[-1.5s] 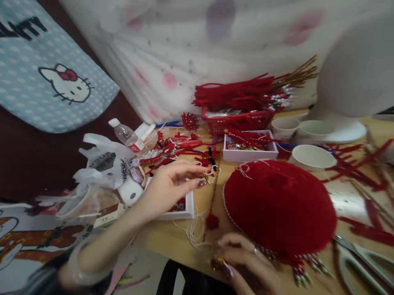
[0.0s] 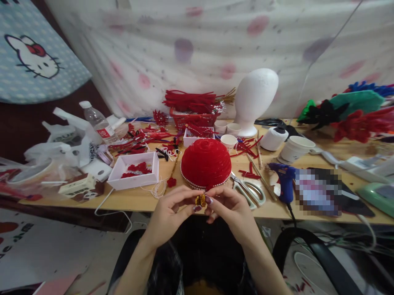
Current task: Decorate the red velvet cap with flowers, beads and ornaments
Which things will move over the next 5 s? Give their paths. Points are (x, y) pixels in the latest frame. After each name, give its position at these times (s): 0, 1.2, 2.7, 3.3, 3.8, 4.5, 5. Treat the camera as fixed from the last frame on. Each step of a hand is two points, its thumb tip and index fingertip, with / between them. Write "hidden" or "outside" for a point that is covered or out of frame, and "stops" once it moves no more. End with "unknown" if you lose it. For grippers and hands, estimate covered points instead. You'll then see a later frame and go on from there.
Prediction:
red velvet cap: (206, 164) (206, 164) (206, 164) (207, 163) (205, 148) stops
small gold ornament: (199, 200) (200, 205) (196, 204) (190, 185) (187, 167) (192, 167) (189, 165)
small gold ornament: (203, 200) (204, 206) (230, 204) (229, 183) (229, 166) (234, 170) (231, 170)
left hand: (200, 206)/(205, 194) (199, 208)/(199, 198) (196, 205)/(193, 203) (186, 186)/(186, 182) (184, 172)/(181, 164) (189, 171)/(184, 162) (185, 163)/(183, 159)
right hand: (206, 200)/(206, 198) (208, 210)/(212, 195) (232, 207)/(235, 200) (231, 177)/(233, 178) (231, 164)/(231, 163) (235, 162)/(238, 159) (233, 162)/(233, 160)

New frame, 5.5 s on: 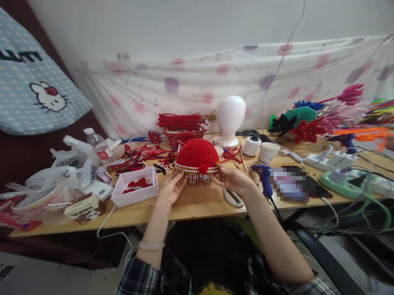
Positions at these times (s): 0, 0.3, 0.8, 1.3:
small gold ornament: (219, 172) (220, 172) (218, 184) (221, 177)
right hand: (216, 168)/(217, 167) (219, 175)/(220, 173) (215, 184)/(219, 182) (222, 180)/(221, 176)

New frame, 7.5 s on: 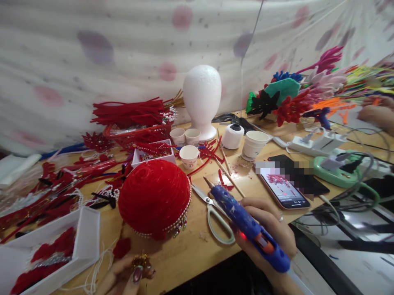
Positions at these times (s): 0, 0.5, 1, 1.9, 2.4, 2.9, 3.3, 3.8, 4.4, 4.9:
red velvet cap: (155, 197) (155, 197) (155, 197) (155, 197) (155, 197) (155, 197) (155, 197) (152, 197) (157, 179) (170, 169)
small gold ornament: hidden hidden (161, 243) (160, 245) (153, 247) (142, 249) (132, 250) (113, 238) (115, 229) (130, 215)
blue hot glue gun: (246, 225) (226, 243) (212, 240) (206, 244) (203, 249) (270, 184) (261, 184) (257, 184) stops
right hand: (234, 224)/(239, 215) (205, 258)/(209, 241) (211, 253)/(212, 253) (202, 260)/(215, 258) (199, 267)/(204, 264) (254, 181)/(255, 190) (263, 199)/(279, 208) (185, 206)/(190, 195) (181, 187)/(178, 177) (204, 178)/(196, 165)

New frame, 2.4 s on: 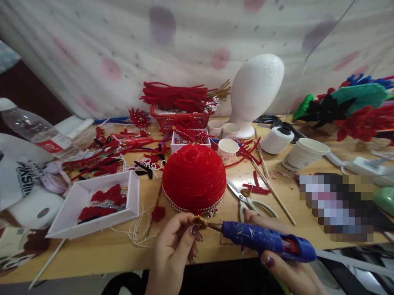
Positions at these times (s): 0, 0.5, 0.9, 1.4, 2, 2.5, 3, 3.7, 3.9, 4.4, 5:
red velvet cap: (194, 179) (194, 179) (194, 179) (192, 178) (204, 162) (214, 157) (215, 154) (214, 154) (214, 155) (212, 158) (205, 165)
small gold ornament: (200, 222) (187, 220) (176, 218) (162, 203) (171, 195) (184, 188) (192, 182) (191, 182) (190, 180) (185, 183) (181, 199)
blue hot glue gun: (265, 240) (332, 200) (315, 198) (309, 196) stops
left hand: (200, 221)/(199, 222) (191, 224)/(184, 218) (178, 225)/(172, 217) (164, 209)/(161, 207) (171, 201)/(172, 197) (182, 189)/(185, 186) (192, 184)/(194, 182) (190, 182)/(192, 184) (188, 181)/(190, 183) (182, 182)/(185, 184) (177, 201)/(178, 200)
right hand: (264, 255)/(249, 254) (309, 192)/(302, 202) (314, 214)/(330, 229) (230, 195)/(229, 187) (232, 176)/(227, 166) (249, 174)/(244, 159) (249, 175)/(243, 159) (248, 177)/(241, 159) (247, 177)/(241, 160) (246, 177)/(239, 162) (234, 183)/(228, 167)

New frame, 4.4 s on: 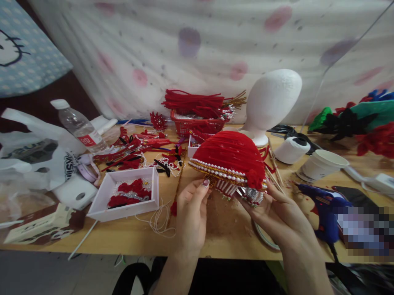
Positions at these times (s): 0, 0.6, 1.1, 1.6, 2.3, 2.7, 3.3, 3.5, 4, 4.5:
red velvet cap: (228, 161) (223, 168) (219, 172) (224, 171) (225, 172) (223, 172) (223, 172) (222, 172) stops
small gold ornament: (210, 180) (206, 194) (204, 200) (211, 200) (215, 204) (214, 203) (212, 206) (210, 205) (209, 204) (209, 209)
left hand: (207, 179)/(209, 182) (203, 195)/(202, 195) (199, 198)/(198, 200) (209, 200)/(208, 200) (210, 203)/(209, 204) (208, 201)/(207, 201) (208, 206)/(207, 205) (206, 207)/(204, 204) (206, 208)/(203, 201) (206, 210)/(203, 204)
right hand: (262, 182)/(255, 167) (251, 187)/(244, 171) (249, 188)/(242, 175) (253, 182)/(245, 174) (251, 183)/(250, 177) (249, 183)/(246, 176) (250, 181)/(244, 173) stops

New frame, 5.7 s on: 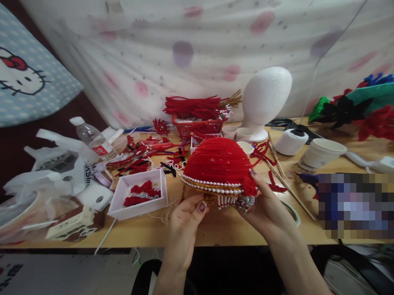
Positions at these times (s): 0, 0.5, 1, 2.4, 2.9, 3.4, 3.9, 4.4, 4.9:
red velvet cap: (219, 169) (217, 169) (220, 167) (223, 160) (223, 159) (222, 160) (224, 159) (225, 161) (229, 147)
small gold ornament: (209, 198) (208, 198) (212, 195) (226, 179) (225, 182) (223, 182) (221, 178) (215, 178) (209, 173)
left hand: (205, 202)/(201, 195) (207, 200)/(201, 198) (181, 203)/(178, 219) (104, 244)/(128, 261) (233, 198)/(219, 190) (174, 186)/(190, 205) (213, 207)/(215, 223) (177, 200)/(181, 191) (194, 189)/(200, 189)
right hand: (244, 172)/(240, 165) (242, 172)/(237, 166) (245, 171)/(240, 164) (252, 168)/(245, 162) (248, 165)/(240, 161) (247, 165)/(243, 160) (248, 164)/(243, 159) (248, 167)/(245, 163) (256, 156)/(249, 152)

